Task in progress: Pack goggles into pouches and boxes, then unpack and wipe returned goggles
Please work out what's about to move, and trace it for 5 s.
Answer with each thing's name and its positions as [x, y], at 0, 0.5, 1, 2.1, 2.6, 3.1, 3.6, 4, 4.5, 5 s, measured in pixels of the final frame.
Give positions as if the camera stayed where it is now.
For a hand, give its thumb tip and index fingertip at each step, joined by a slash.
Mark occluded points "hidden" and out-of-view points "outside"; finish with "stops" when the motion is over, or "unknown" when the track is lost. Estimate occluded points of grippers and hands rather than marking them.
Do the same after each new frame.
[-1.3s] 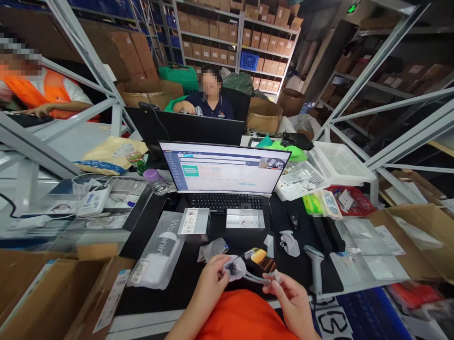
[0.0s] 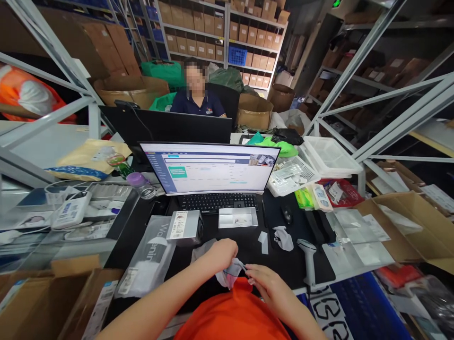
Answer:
mirrored goggles: [242, 275] [242, 275] [237, 266] hidden hidden hidden hidden hidden hidden hidden
white translucent pouch: [228, 274] [226, 271] [223, 268] [229, 276] [252, 258] [261, 253] [243, 256] [235, 268] [238, 261] [237, 268]
small translucent accessory bag: [202, 250] [202, 250] [202, 250] [202, 250] [204, 251] [206, 249] [210, 257] [213, 250] [210, 247] [217, 240]
left hand: [229, 267]/[233, 265] [240, 242]/[237, 235] [230, 281]/[224, 293] [238, 299]/[240, 311] [201, 268]/[206, 258] [198, 260]/[205, 248] [212, 253]/[216, 250] [214, 264]/[218, 247] [216, 267]/[219, 245] [223, 265]/[224, 243]
right hand: [253, 281]/[243, 275] [252, 275]/[247, 283] [245, 279]/[243, 288] [245, 278]/[239, 288] [263, 271]/[257, 261] [272, 266]/[269, 252] [255, 269]/[250, 259] [248, 277]/[237, 272] [247, 266]/[242, 268] [248, 276]/[239, 282]

